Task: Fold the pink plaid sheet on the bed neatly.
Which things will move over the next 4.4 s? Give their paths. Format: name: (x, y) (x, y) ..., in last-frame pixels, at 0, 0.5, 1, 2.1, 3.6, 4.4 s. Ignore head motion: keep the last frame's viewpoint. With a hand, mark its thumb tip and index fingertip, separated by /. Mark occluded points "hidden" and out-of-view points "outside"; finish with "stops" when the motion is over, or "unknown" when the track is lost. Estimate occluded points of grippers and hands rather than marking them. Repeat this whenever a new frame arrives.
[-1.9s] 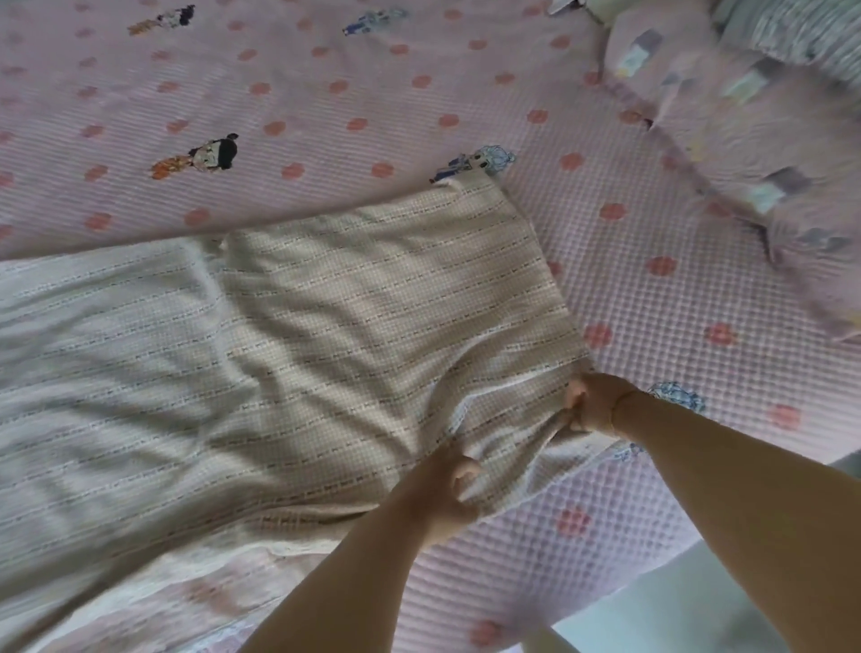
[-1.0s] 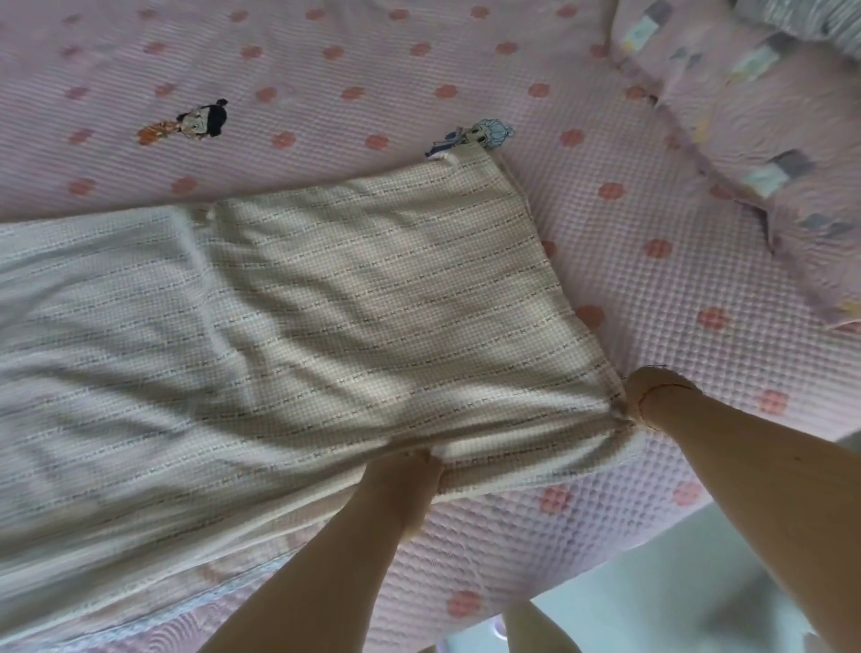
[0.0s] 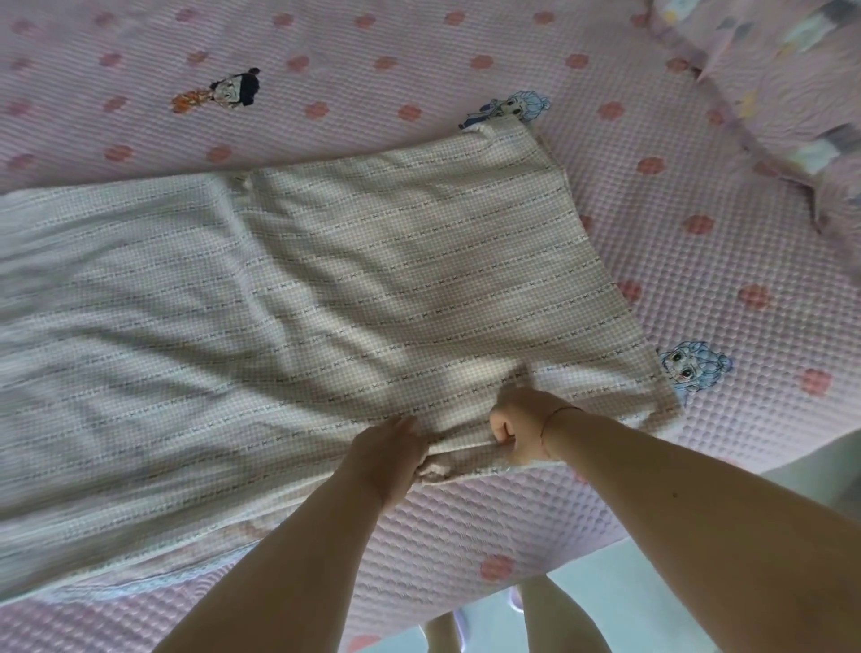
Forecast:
pink plaid sheet: (269, 343) (271, 347) (267, 345) (259, 351) (274, 317) (301, 287)
left hand: (429, 456)/(427, 449) (425, 497)/(420, 493) (278, 568)/(271, 525) (227, 542)/(250, 494) (398, 279)/(378, 247) (407, 232)/(385, 202)
right hand: (515, 451)/(502, 443) (510, 489)/(509, 480) (369, 488)/(366, 482) (334, 523)/(321, 495) (400, 261)/(387, 234) (504, 135)/(520, 119)

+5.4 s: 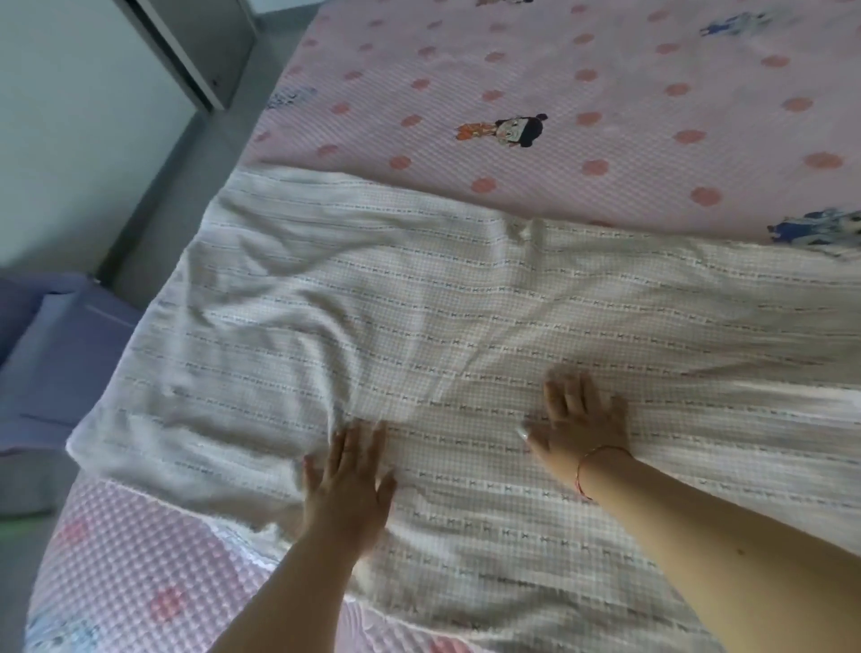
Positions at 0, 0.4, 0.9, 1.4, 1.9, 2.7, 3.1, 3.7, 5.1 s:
pink plaid sheet: (478, 397) (432, 399) (369, 395) (377, 402) (415, 383) (476, 362) (470, 389) (435, 462) (139, 436)
left hand: (393, 466)/(371, 416) (206, 473)/(187, 449) (104, 461)/(103, 467) (147, 427)/(152, 385) (389, 421)/(412, 379) (539, 252)/(530, 199) (547, 280)/(525, 252) (479, 454)/(467, 415) unknown
right hand: (526, 422)/(550, 377) (296, 497)/(321, 460) (223, 516)/(223, 512) (308, 420)/(329, 387) (432, 464)/(442, 454) (467, 500)/(501, 500) (480, 426)/(546, 437) (497, 471)/(510, 483) (421, 207)/(541, 175)

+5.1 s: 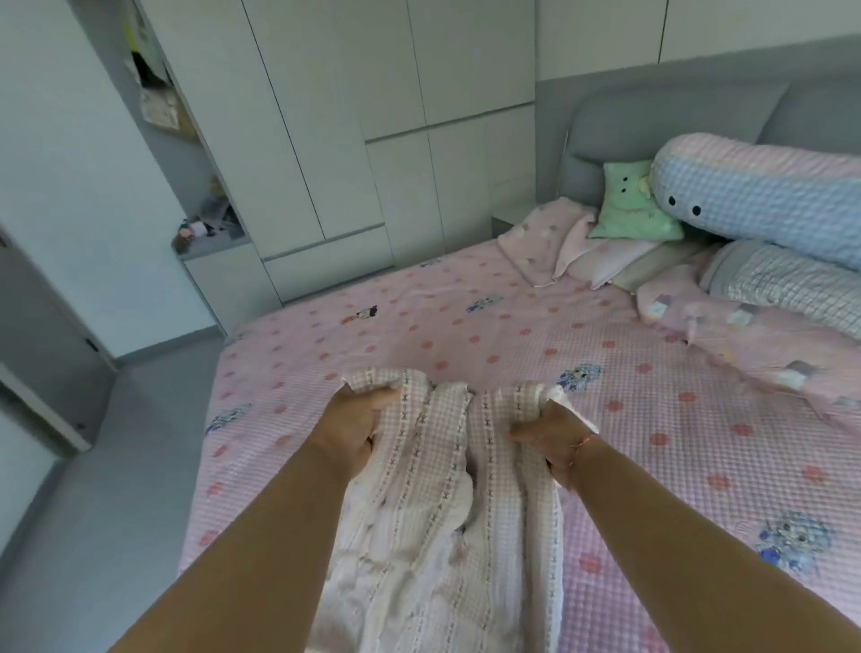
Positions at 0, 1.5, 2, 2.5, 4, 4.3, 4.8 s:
pink plaid sheet: (451, 518) (417, 498) (407, 510) (382, 457) (368, 512) (351, 512) (395, 543)
left hand: (416, 386)/(407, 382) (234, 432)/(229, 385) (205, 464)/(195, 420) (169, 379)/(142, 389) (257, 418)/(238, 427) (231, 465)/(231, 439) (283, 525)/(274, 418)

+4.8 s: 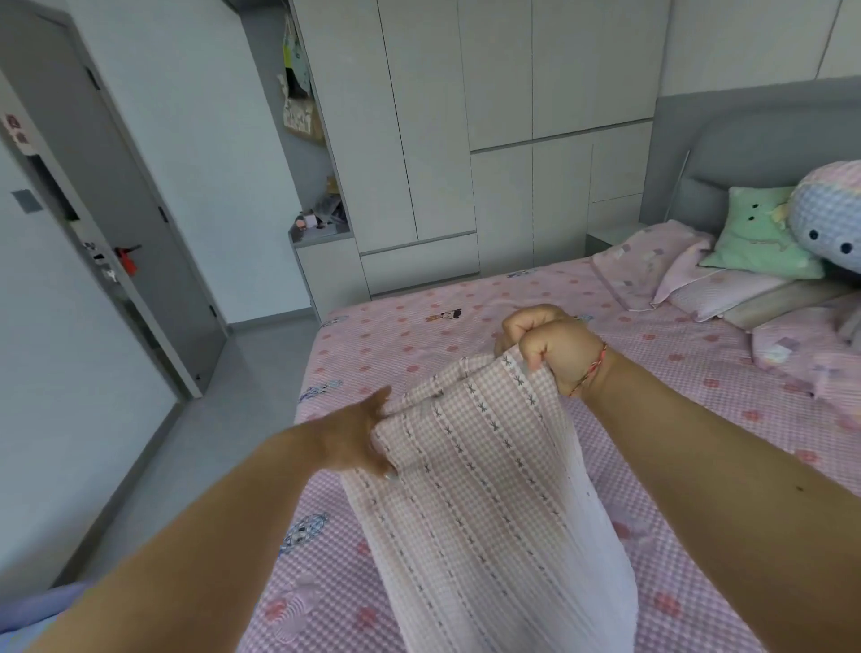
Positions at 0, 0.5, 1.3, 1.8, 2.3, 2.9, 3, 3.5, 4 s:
pink plaid sheet: (498, 518) (461, 517) (482, 410) (485, 475) (468, 355) (506, 568) (510, 580) (504, 516) (503, 519)
left hand: (396, 483)/(391, 391) (426, 411)/(414, 403) (426, 315)/(396, 314) (414, 373)/(401, 363) (393, 326)/(385, 313) outside outside (454, 449)/(446, 442) (451, 500)/(440, 511)
right hand: (525, 374)/(534, 357) (560, 402)/(564, 389) (571, 292)/(572, 267) (552, 339)/(562, 339) (571, 315)/(578, 295) (649, 608)/(622, 612) (614, 588)/(588, 598) (574, 459)/(564, 483) (539, 485)/(548, 493)

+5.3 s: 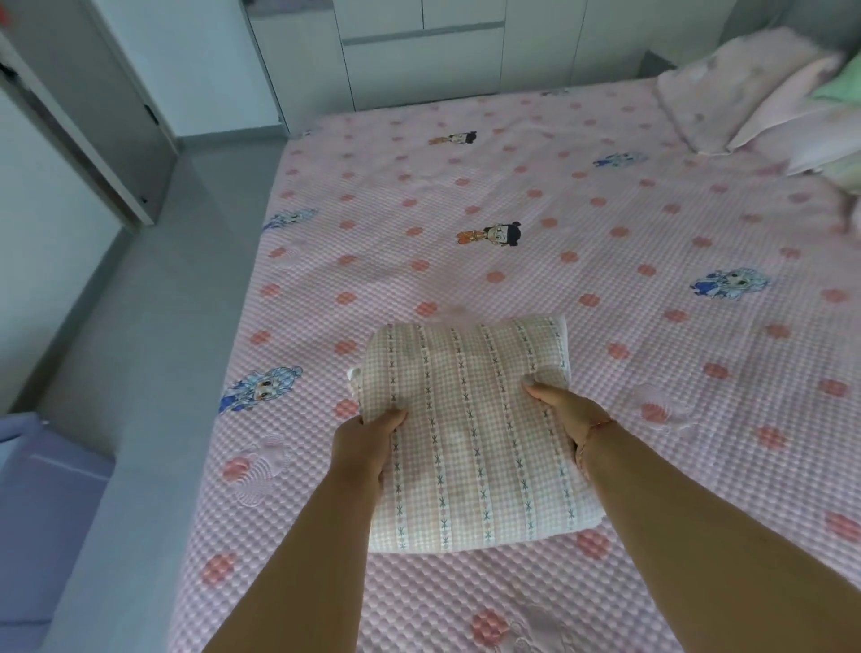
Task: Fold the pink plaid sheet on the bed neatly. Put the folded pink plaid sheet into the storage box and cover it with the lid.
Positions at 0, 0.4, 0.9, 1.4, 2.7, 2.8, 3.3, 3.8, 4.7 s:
pink plaid sheet: (471, 434) (313, 437) outside outside outside outside outside outside outside
left hand: (408, 415)/(405, 420) (195, 404)/(195, 427) outside outside outside outside outside outside outside
right hand: (510, 385)/(515, 406) (360, 340)/(391, 354) outside/(99, 379) outside outside outside outside outside outside

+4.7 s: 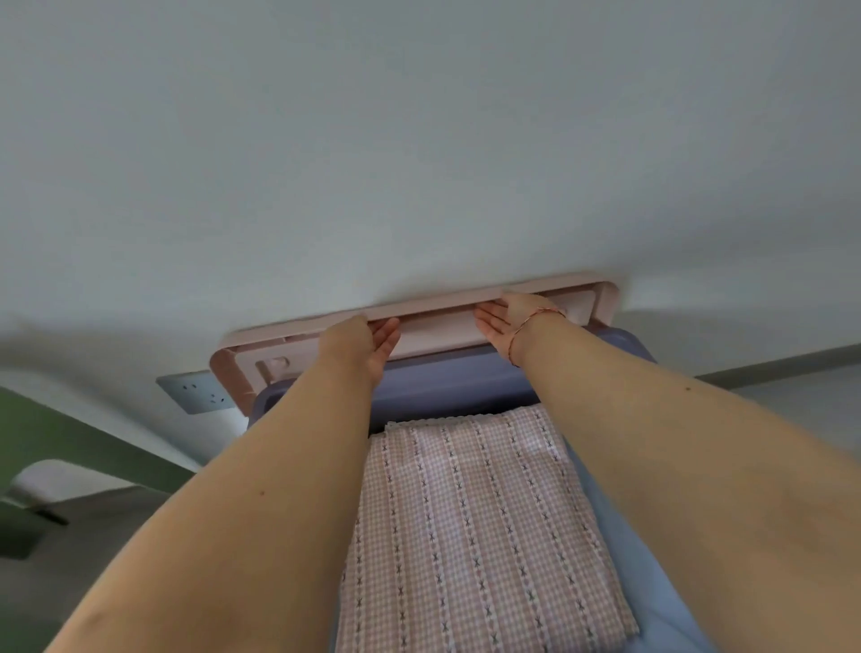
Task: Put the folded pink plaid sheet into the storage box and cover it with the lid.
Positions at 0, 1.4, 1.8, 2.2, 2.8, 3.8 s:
pink storage box lid: (428, 333) hidden (538, 493) (520, 554) (512, 561) outside
left hand: (364, 314)/(375, 309) outside outside outside (297, 473)/(257, 450) (283, 470)/(225, 494)
right hand: (496, 293)/(481, 299) (788, 504)/(773, 550) outside outside (652, 405)/(678, 375) (657, 402)/(703, 423)

